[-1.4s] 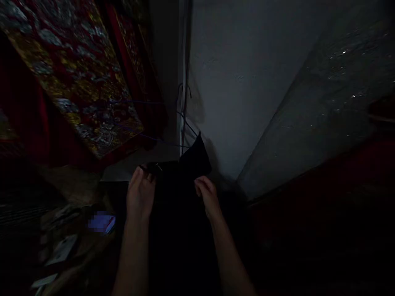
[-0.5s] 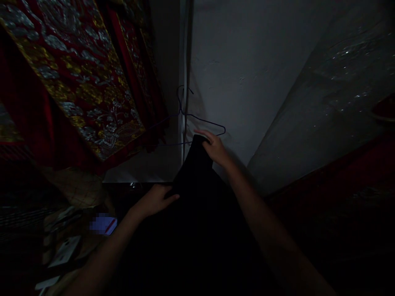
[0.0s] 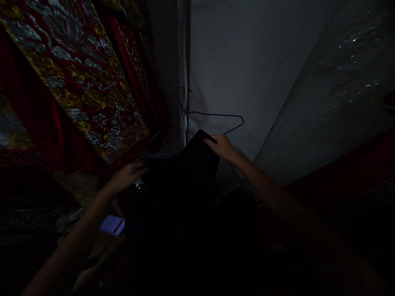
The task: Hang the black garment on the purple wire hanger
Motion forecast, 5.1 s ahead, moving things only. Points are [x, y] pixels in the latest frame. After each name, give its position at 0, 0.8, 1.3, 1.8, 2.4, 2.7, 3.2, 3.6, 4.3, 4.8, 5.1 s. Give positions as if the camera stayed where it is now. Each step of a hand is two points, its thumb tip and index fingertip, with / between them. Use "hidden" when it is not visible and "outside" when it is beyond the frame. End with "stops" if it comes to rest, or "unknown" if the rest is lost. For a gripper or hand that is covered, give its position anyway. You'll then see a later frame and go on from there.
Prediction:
black garment: [176, 210] [189, 190] [192, 191] [192, 186] [196, 176] [188, 201] [154, 217] [183, 182] [181, 185] [182, 185] [184, 185]
purple wire hanger: [190, 125] [189, 119] [186, 118] [185, 114] [181, 105] [159, 128] [161, 140] [200, 108] [193, 117] stops
left hand: [149, 169]/[149, 172] [159, 128]/[164, 125] [160, 122]/[161, 127] [151, 130]/[151, 135] [164, 119]/[161, 122] [159, 119]/[160, 128] [184, 124]/[197, 132] [153, 160]/[161, 159] [178, 190]/[171, 184] [170, 187]/[163, 184] [177, 194]/[170, 187]
right hand: [204, 139]/[211, 147] [225, 126]/[224, 119] unknown

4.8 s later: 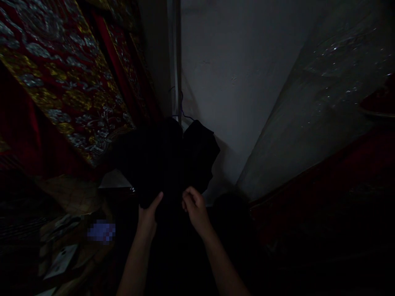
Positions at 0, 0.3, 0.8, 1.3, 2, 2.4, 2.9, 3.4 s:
black garment: [173, 189] [175, 190] [179, 191] [182, 202] [168, 204] [181, 219] [188, 233] [171, 215]
left hand: [160, 192]/[154, 189] [168, 199]/[160, 192] [188, 200]/[189, 202] [180, 137]/[185, 133] [121, 170]/[124, 174] [154, 174]/[156, 173] [180, 185]/[183, 175] [156, 188]/[158, 181]
right hand: [184, 193]/[184, 200] [181, 197]/[182, 204] [189, 141]/[188, 145] [187, 135]/[186, 140] [183, 184]/[182, 188] [197, 180]/[196, 186] [188, 183]/[180, 181] [198, 145]/[204, 153]

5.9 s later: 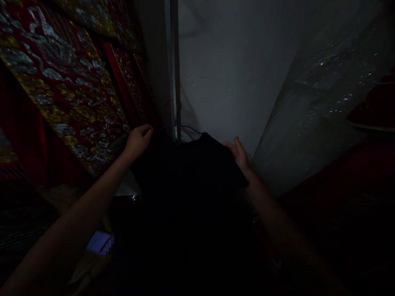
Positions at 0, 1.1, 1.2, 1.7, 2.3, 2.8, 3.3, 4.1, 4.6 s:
black garment: [185, 201] [157, 229] [161, 225] [164, 192] [182, 205] [173, 203] [173, 201] [175, 196] [173, 194]
purple wire hanger: [181, 132] [144, 168] [141, 161] [170, 118] [172, 134] stops
left hand: [153, 129]/[156, 132] [148, 175]/[148, 179] [144, 166]/[142, 169] [137, 149]/[140, 146] [164, 170]/[162, 175] [168, 186]/[167, 189] [173, 204]/[174, 206] [175, 203]/[176, 207] [180, 210]/[182, 211]

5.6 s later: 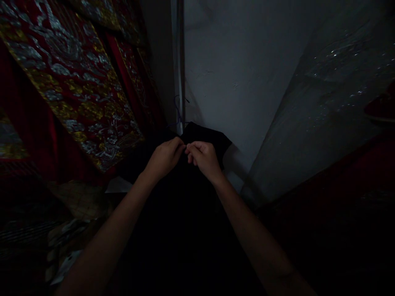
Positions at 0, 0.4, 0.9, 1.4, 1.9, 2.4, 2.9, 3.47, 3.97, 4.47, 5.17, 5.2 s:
black garment: [182, 201] [180, 203] [169, 198] [178, 215] [189, 235] [180, 235] [191, 230] [201, 239] [166, 219] [165, 222] [171, 212] [172, 213]
purple wire hanger: [180, 123] [180, 123] [180, 123] [180, 123] [180, 123] [180, 123] [180, 123] [180, 123] [180, 123] [185, 137] [188, 136] [188, 136]
left hand: [183, 148]/[184, 149] [180, 147]/[181, 149] [138, 127]/[139, 134] [146, 182]/[148, 189] [181, 183]/[183, 187] [173, 181]/[177, 177] [171, 218]/[171, 224] [180, 245]/[184, 233] [146, 192]/[146, 190] [145, 178]/[145, 177] [149, 155]/[148, 156] [148, 157]/[147, 158]
right hand: [187, 144]/[185, 153] [185, 151]/[185, 161] [181, 172]/[180, 180] [198, 186]/[196, 194] [190, 197]/[189, 187] [177, 194]/[171, 191] [196, 166]/[191, 169] [188, 186]/[196, 189] [192, 146]/[194, 153] [197, 151]/[200, 157] [200, 152]/[203, 159] [200, 152]/[204, 159]

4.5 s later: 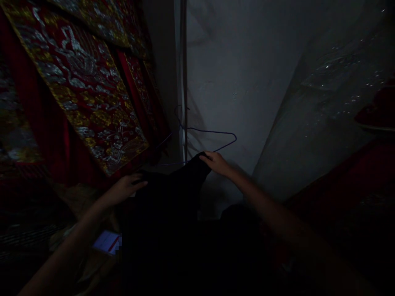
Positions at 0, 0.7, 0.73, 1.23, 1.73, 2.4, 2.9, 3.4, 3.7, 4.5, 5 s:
black garment: [167, 226] [173, 216] [174, 217] [174, 212] [188, 202] [179, 205] [189, 200] [186, 196] [188, 186] [153, 230] [183, 194]
purple wire hanger: [187, 142] [189, 141] [189, 142] [190, 141] [187, 134] [184, 137] [184, 133] [183, 131] [178, 127] [161, 161] [187, 120]
left hand: [148, 182]/[148, 181] [153, 159]/[152, 160] [151, 161]/[150, 162] [155, 146]/[158, 144] [157, 148]/[161, 145] [147, 143]/[149, 137] [165, 146]/[165, 134] [148, 153]/[151, 151] [160, 138]/[160, 136] [169, 144]/[192, 147] [170, 185]/[165, 177]
right hand: [199, 156]/[202, 162] [201, 157]/[205, 164] [201, 157]/[205, 163] [196, 161]/[198, 169] [224, 137]/[225, 135] [219, 157]/[222, 155] [208, 140]/[205, 149] [235, 143]/[216, 146] [236, 119]/[214, 130] [192, 188]/[192, 158] [208, 153]/[213, 126]

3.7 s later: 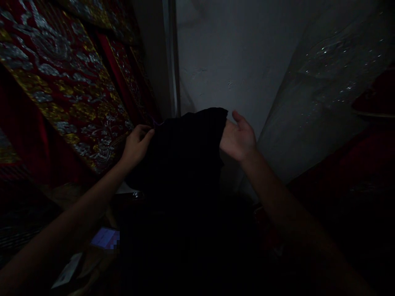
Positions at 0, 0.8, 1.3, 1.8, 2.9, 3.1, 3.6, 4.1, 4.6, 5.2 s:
black garment: [182, 181] [147, 227] [178, 189] [179, 193] [182, 192] [182, 193] [191, 196] [185, 201] [171, 207] [189, 242]
purple wire hanger: [170, 119] [151, 156] [179, 112] [184, 126] stops
left hand: [152, 133]/[151, 131] [160, 139]/[185, 141] [165, 181]/[160, 172] [179, 205]/[173, 198] [183, 210]/[187, 208] [188, 212]/[192, 214] [192, 188]/[193, 179] [180, 140]/[181, 141] unknown
right hand: [230, 109]/[208, 122] [187, 183]/[186, 152] [202, 147]/[207, 118] [188, 198]/[191, 207] [183, 208]/[186, 214] [190, 178]/[190, 184] [199, 143]/[199, 149] [189, 152]/[191, 156] [189, 183]/[188, 189] [182, 195]/[180, 187]

